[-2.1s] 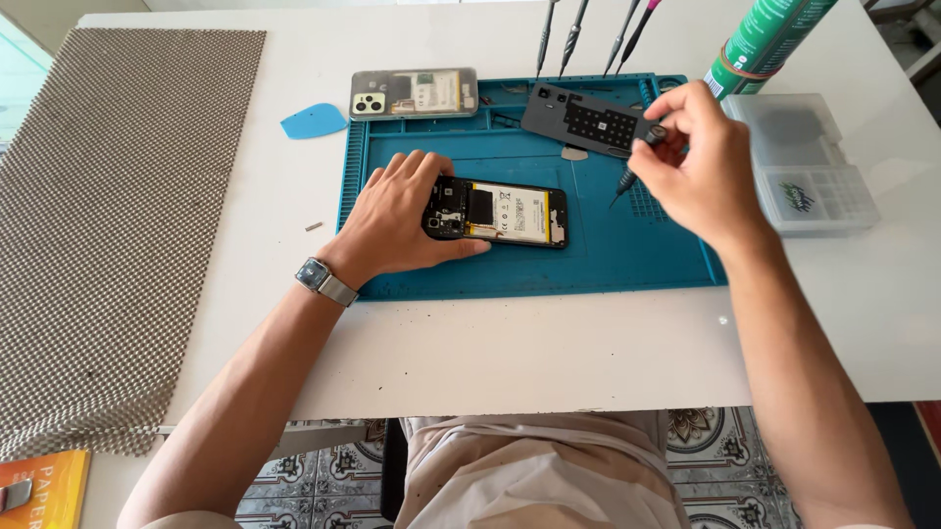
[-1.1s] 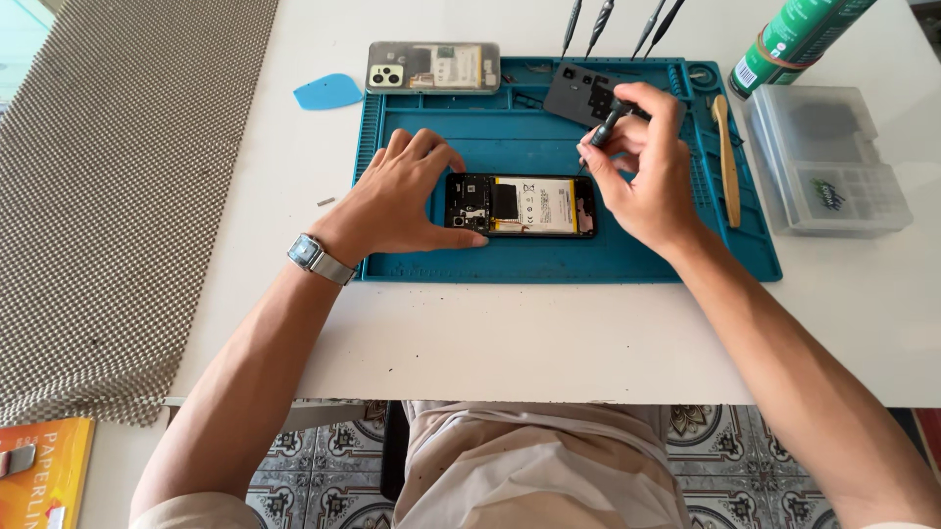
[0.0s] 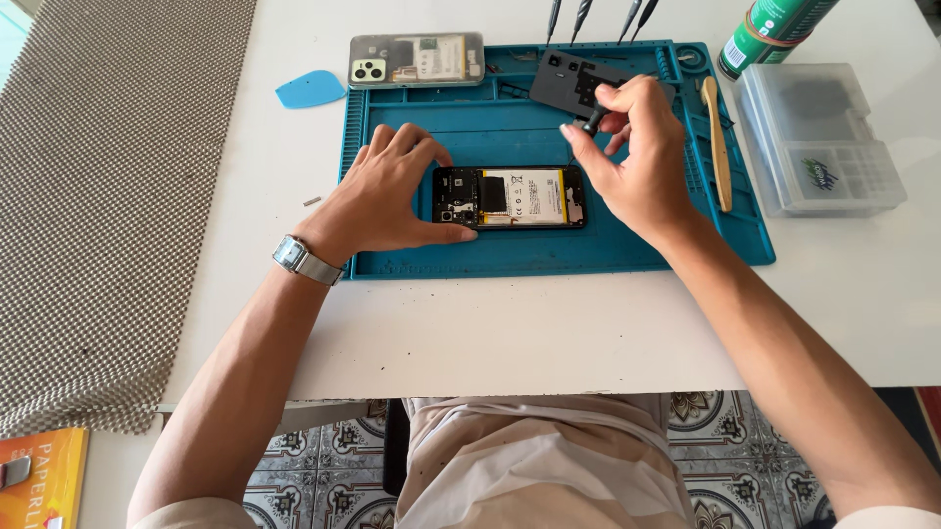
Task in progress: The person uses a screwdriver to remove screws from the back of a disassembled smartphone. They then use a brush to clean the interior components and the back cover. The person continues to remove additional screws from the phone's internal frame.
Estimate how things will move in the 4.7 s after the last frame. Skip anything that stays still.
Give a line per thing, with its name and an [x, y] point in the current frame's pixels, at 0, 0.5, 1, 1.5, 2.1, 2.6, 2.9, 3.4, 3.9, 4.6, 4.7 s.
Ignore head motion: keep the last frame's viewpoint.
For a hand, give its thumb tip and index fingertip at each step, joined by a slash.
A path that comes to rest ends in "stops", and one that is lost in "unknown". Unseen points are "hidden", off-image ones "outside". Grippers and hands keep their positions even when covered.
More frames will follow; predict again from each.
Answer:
left hand: [468, 244]/[445, 165] [467, 244]/[444, 167] [468, 244]/[446, 166] [468, 244]/[446, 165] [467, 245]/[445, 166] [467, 244]/[445, 165] [468, 244]/[445, 164] [419, 152]/[456, 98] [264, 84]/[439, 72] [537, 223]/[536, 157] [556, 222]/[541, 167]
right hand: [566, 130]/[599, 101] [571, 127]/[602, 97] [584, 128]/[608, 93] [583, 123]/[612, 94] [579, 125]/[607, 91] [579, 138]/[606, 90] [588, 130]/[613, 89] [583, 129]/[602, 89] [582, 128]/[606, 88] [576, 143]/[594, 97] [566, 140]/[585, 98]

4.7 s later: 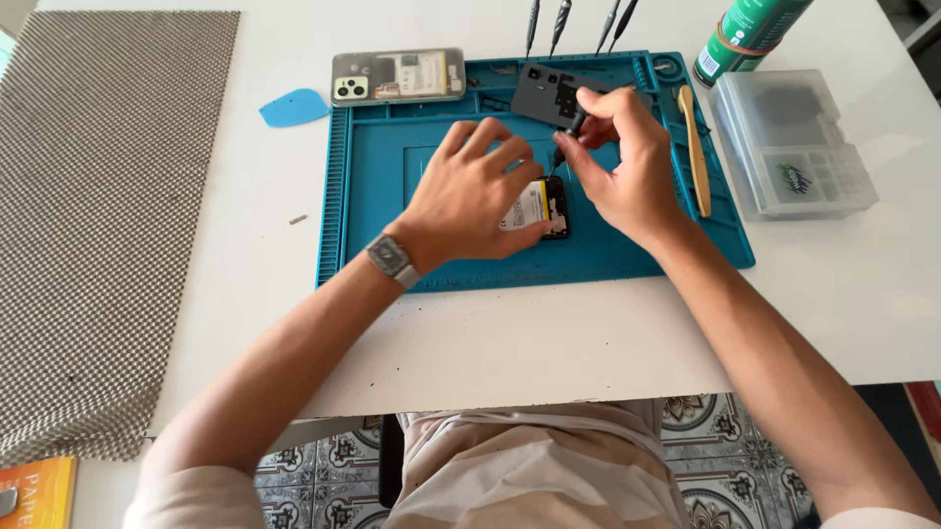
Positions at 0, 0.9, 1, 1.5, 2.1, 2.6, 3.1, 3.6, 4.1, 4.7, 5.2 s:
dark precision screwdriver: [569, 135] [578, 122] [575, 124] [576, 124] [575, 124] [580, 128] [579, 127] [578, 122] [581, 127] [590, 120] [585, 129]
left hand: [549, 224]/[533, 171] [556, 223]/[523, 181] [554, 222]/[525, 179] [553, 222]/[526, 179] [553, 222]/[525, 182] [547, 221]/[524, 179] [550, 220]/[526, 178] [551, 220]/[525, 179] [543, 196]/[525, 179] [492, 153]/[484, 148] [403, 136]/[392, 132]
right hand: [557, 144]/[575, 103] [569, 136]/[589, 90] [567, 137]/[588, 90] [566, 138]/[587, 89] [564, 136]/[588, 89] [557, 131]/[590, 94] [569, 132]/[591, 97] [565, 129]/[589, 89] [572, 139]/[607, 95] [579, 128]/[614, 85] [576, 136]/[598, 94]

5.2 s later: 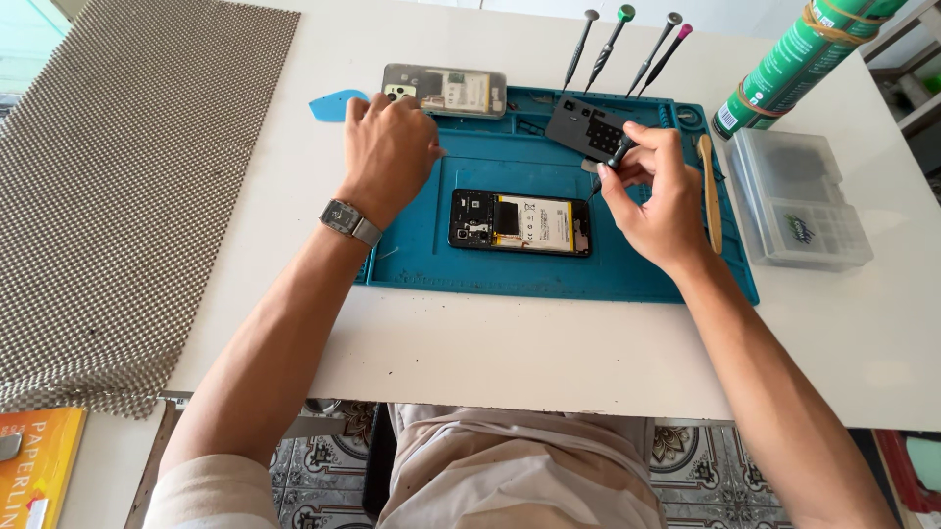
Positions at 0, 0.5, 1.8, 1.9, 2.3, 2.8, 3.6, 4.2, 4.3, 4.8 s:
left hand: [438, 153]/[428, 148] [484, 179]/[469, 177] [487, 159]/[467, 154] [486, 164]/[465, 163] [494, 165]/[469, 166] [498, 166]/[471, 166] [498, 169]/[471, 170] [502, 171]/[476, 171] [508, 175]/[487, 170] [553, 220]/[538, 211]
right hand: [603, 169]/[629, 133] [595, 169]/[625, 142] [608, 169]/[625, 136] [600, 170]/[621, 136] [592, 170]/[620, 138] [592, 173]/[618, 134] [600, 174]/[621, 140] [610, 160]/[638, 136] [619, 156]/[652, 134] [605, 170]/[652, 144]

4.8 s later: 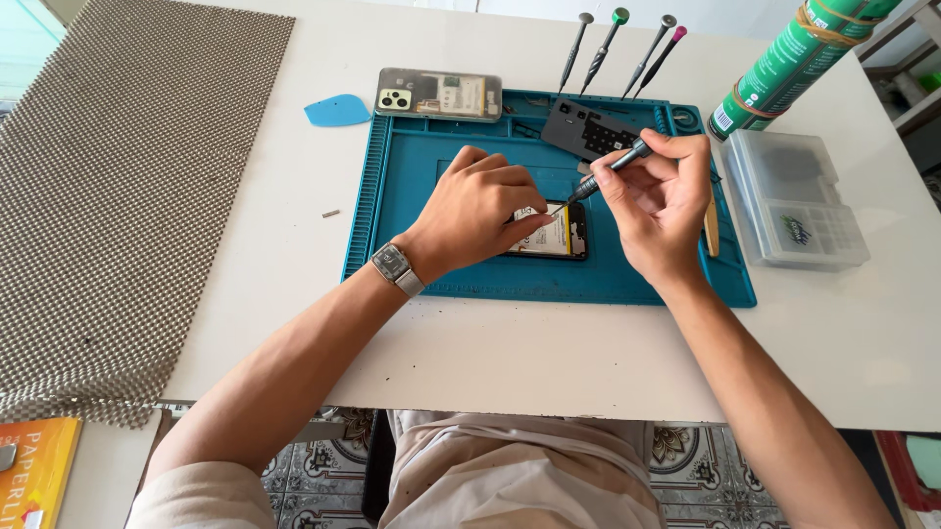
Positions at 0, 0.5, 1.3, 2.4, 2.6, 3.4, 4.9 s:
left hand: [550, 221]/[534, 213] [508, 177]/[501, 171] [473, 165]/[466, 161] [457, 159]/[465, 161] [459, 159]/[464, 161] [466, 162]/[466, 160] [458, 146]/[464, 155]
right hand: [602, 171]/[648, 145] [607, 165]/[643, 143] [593, 173]/[618, 148] stops

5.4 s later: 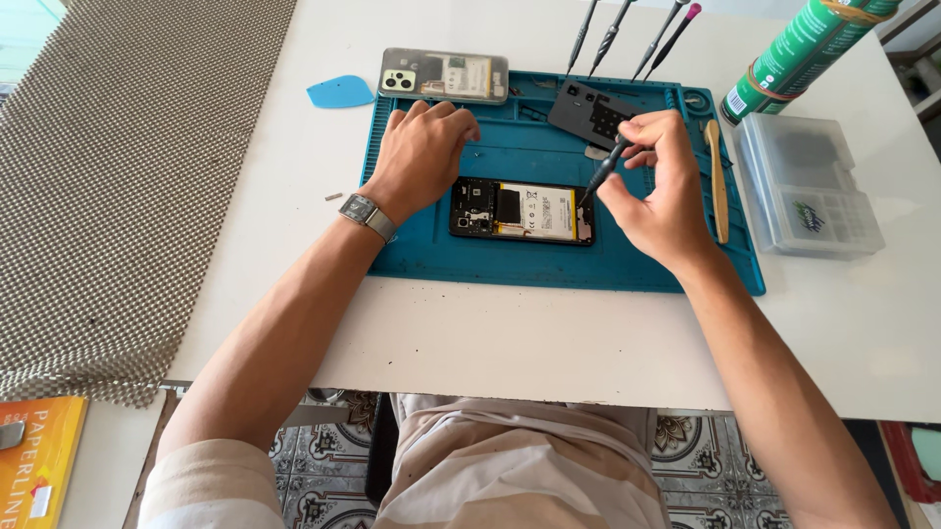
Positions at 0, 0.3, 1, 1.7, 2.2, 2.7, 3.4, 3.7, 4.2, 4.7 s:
dark precision screwdriver: [604, 168] [605, 165] [607, 163] [622, 154] [611, 160] [608, 165] [610, 163] [619, 157] [614, 161] [610, 161]
left hand: [461, 132]/[469, 139] [463, 132]/[470, 140] [485, 150]/[472, 147] [513, 165]/[495, 150] [544, 205]/[527, 195] stops
right hand: [604, 171]/[624, 138] [596, 175]/[620, 137] [604, 168]/[630, 135] [613, 149]/[651, 121] [598, 162]/[629, 132] [596, 178]/[623, 145] [593, 168]/[625, 135] [607, 160]/[640, 128] [601, 164]/[632, 130] [595, 166]/[626, 133]

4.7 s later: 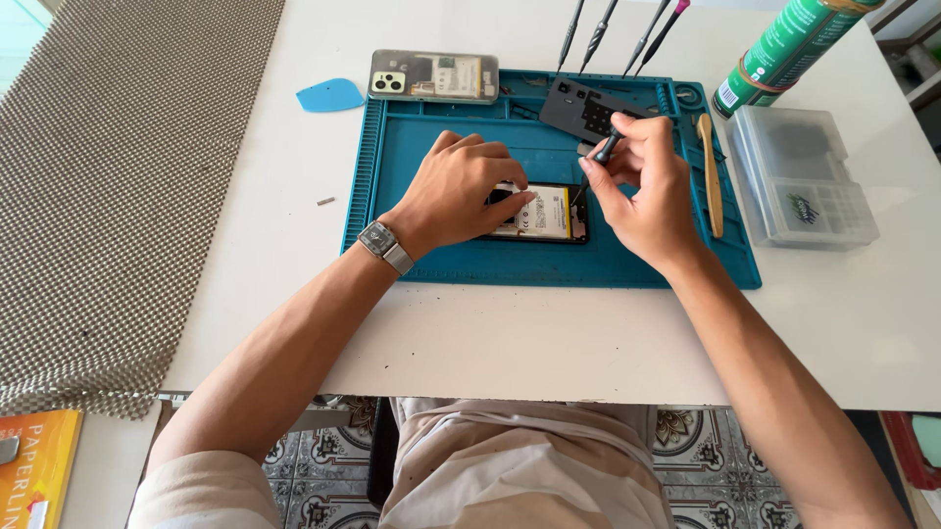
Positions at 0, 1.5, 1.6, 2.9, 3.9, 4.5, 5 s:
dark precision screwdriver: [601, 157] [613, 151] [612, 150] [599, 181] [631, 151] [613, 157] [605, 158]
left hand: [532, 201]/[515, 192] [539, 203]/[526, 190] [539, 205]/[524, 197] [557, 207]/[557, 189] [468, 154]/[471, 152] [466, 135]/[463, 139] [473, 141]/[463, 143]
right hand: [587, 163]/[616, 129] [600, 155]/[633, 118] [605, 155]/[629, 118] [571, 186]/[569, 189] [615, 147]/[637, 117] [603, 165]/[629, 116] [596, 169]/[625, 121]

